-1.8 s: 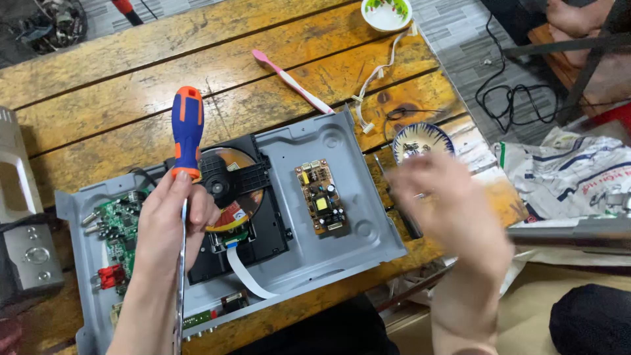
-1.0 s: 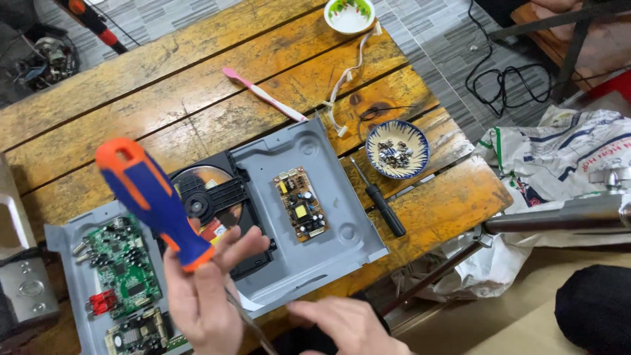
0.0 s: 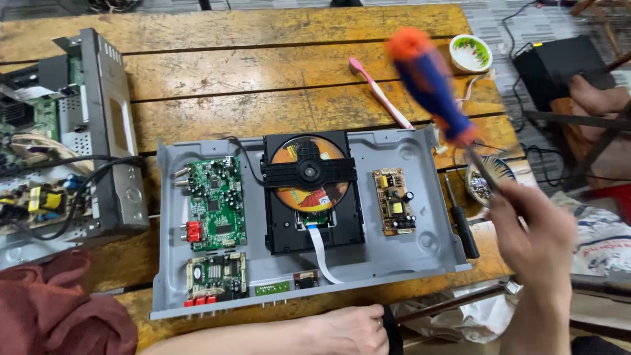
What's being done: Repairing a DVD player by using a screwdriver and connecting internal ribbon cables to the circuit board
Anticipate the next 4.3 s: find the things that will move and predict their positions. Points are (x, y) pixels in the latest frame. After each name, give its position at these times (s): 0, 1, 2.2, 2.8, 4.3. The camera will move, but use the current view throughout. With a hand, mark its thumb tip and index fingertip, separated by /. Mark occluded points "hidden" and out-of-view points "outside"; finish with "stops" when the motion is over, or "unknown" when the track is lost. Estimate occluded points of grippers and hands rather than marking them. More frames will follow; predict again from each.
blue and orange screwdriver: (460, 134) (261, 98) (252, 119) (253, 113) (256, 112)
left hand: (378, 334)/(366, 342) (158, 181)/(151, 173) (167, 179)/(165, 172) (173, 179)/(168, 172) (205, 188)/(198, 170)
right hand: (496, 198)/(494, 185) (321, 111)/(316, 105) (296, 123)/(295, 117) (298, 127)/(293, 118) (531, 216)/(526, 222)

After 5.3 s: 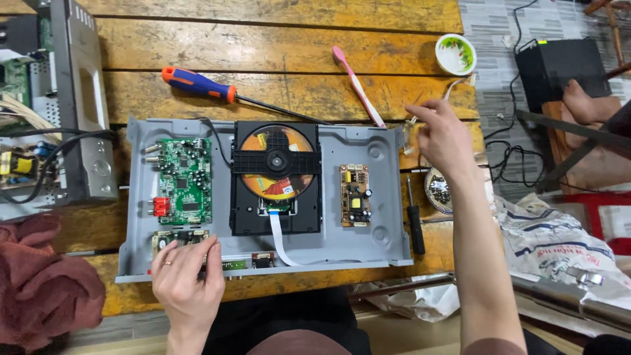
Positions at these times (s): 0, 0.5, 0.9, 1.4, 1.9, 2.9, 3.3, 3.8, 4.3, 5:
off-white ribbon cable with connectors: (449, 92) (464, 124) (354, 329) (332, 297) (316, 271) (281, 243) (278, 241) (286, 241) (337, 260) (367, 248)
left hand: (213, 242)/(216, 240) (221, 245)/(221, 242) (230, 326)/(245, 258) (224, 322)/(232, 318) (209, 302)/(221, 298) (175, 271)/(187, 252) (175, 273)/(184, 252) (194, 281)/(198, 268) (224, 309)/(224, 303) (234, 283)/(228, 273)
right hand: (425, 130)/(407, 107) (474, 135)/(474, 115) outside/(409, 340) (380, 300)/(371, 281) (339, 263)/(341, 231) (309, 262)/(313, 233) (307, 262)/(308, 237) (316, 258)/(328, 216) (318, 347)/(300, 332) (253, 278)/(255, 279)

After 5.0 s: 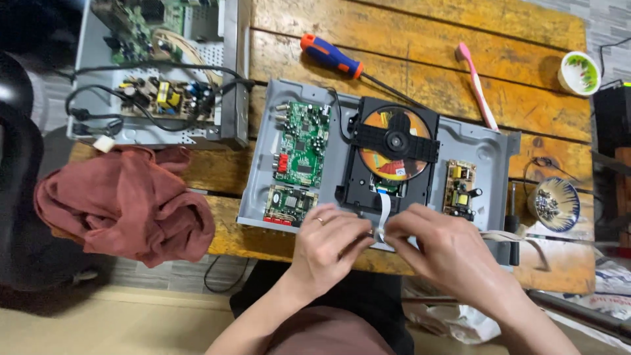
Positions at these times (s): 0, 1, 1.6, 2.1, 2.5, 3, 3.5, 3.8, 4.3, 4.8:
off-white ribbon cable with connectors: (493, 236) (447, 212) (448, 206) (452, 208) (447, 205) (464, 231) (468, 228) (462, 241) (458, 251) (457, 251)
left hand: (375, 236)/(369, 226) (346, 241)/(352, 237) (345, 245)/(354, 237) (340, 242)/(352, 237) (342, 243)/(352, 237) (350, 246)/(358, 239) (357, 225)/(350, 227) (363, 226)/(349, 232) (359, 226)/(358, 231) (357, 227)/(361, 232)
right hand: (390, 236)/(392, 238) (374, 231)/(369, 228) (373, 229)/(367, 229) (379, 226)/(372, 230) (379, 229)/(369, 231) (379, 232)/(372, 230) (381, 236)/(377, 230) (382, 231)/(383, 229) (380, 227)/(385, 232) (381, 231)/(389, 235)

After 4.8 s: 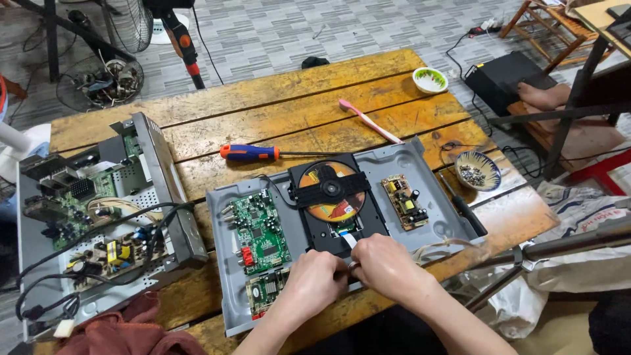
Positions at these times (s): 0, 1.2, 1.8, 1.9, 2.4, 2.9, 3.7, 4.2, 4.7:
off-white ribbon cable with connectors: (428, 249) (427, 247) (412, 256) (383, 260) (359, 246) (358, 254) stops
left hand: (339, 277)/(346, 280) (337, 281)/(344, 286) (339, 278)/(350, 279) (340, 280)/(346, 284) (342, 279)/(338, 282) (344, 281)/(344, 281) (353, 280)/(340, 286) (343, 280)/(348, 275) (336, 280)/(343, 284)
right hand: (362, 269)/(371, 269) (375, 266)/(373, 273) (437, 253)/(436, 252) (413, 233)/(421, 233) (347, 249)/(342, 213) (346, 257)/(357, 251) (366, 267)/(362, 271) (358, 270)/(355, 273) (360, 270)/(363, 274)

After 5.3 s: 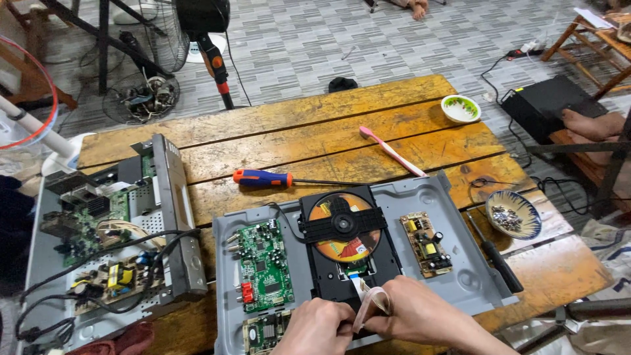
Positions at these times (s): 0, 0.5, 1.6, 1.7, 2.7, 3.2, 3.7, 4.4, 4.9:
off-white ribbon cable with connectors: (374, 294) (365, 296) (383, 276) (388, 273) (428, 295) (440, 302) (398, 234) (440, 282) (423, 329)
right hand: (365, 322)/(359, 329) (365, 320)/(381, 323) (392, 280)/(380, 269) (389, 276)/(385, 268) (485, 301)/(476, 291) (516, 273)/(531, 273) (419, 199)/(412, 195) (440, 230)/(449, 231) (412, 290)/(406, 275)

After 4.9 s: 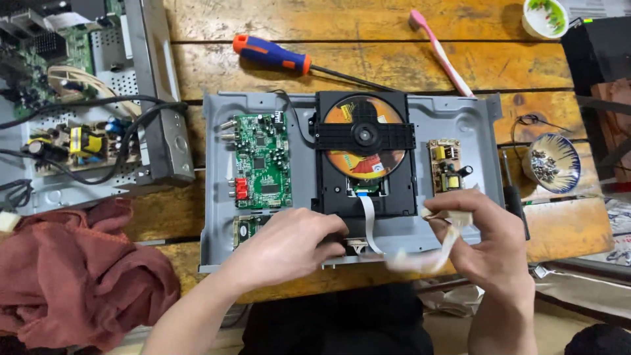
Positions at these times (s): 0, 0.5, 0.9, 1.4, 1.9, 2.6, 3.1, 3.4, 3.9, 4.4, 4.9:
off-white ribbon cable with connectors: (432, 260) (397, 254) (384, 197) (385, 225) (384, 215) (371, 198) (382, 190) (374, 197) (381, 197) (384, 226) (410, 206)
left hand: (341, 250)/(337, 241) (351, 255)/(355, 251) (357, 236)/(354, 239) (353, 237)/(351, 245) (353, 240)/(350, 242) (342, 239)/(337, 247) (345, 239)/(336, 248) (343, 240)/(338, 247) (349, 243)/(336, 253) (343, 244)/(352, 248) (360, 243)/(351, 244)
right hand: (432, 221)/(431, 204) (376, 247)/(379, 241) (381, 232)/(374, 237) (366, 235)/(367, 242) (376, 239)/(376, 245) (378, 245)/(373, 251) (378, 248)/(373, 252) (375, 245)/(381, 250) (381, 244)/(375, 248) (368, 236)/(364, 239) (388, 242)/(379, 233)

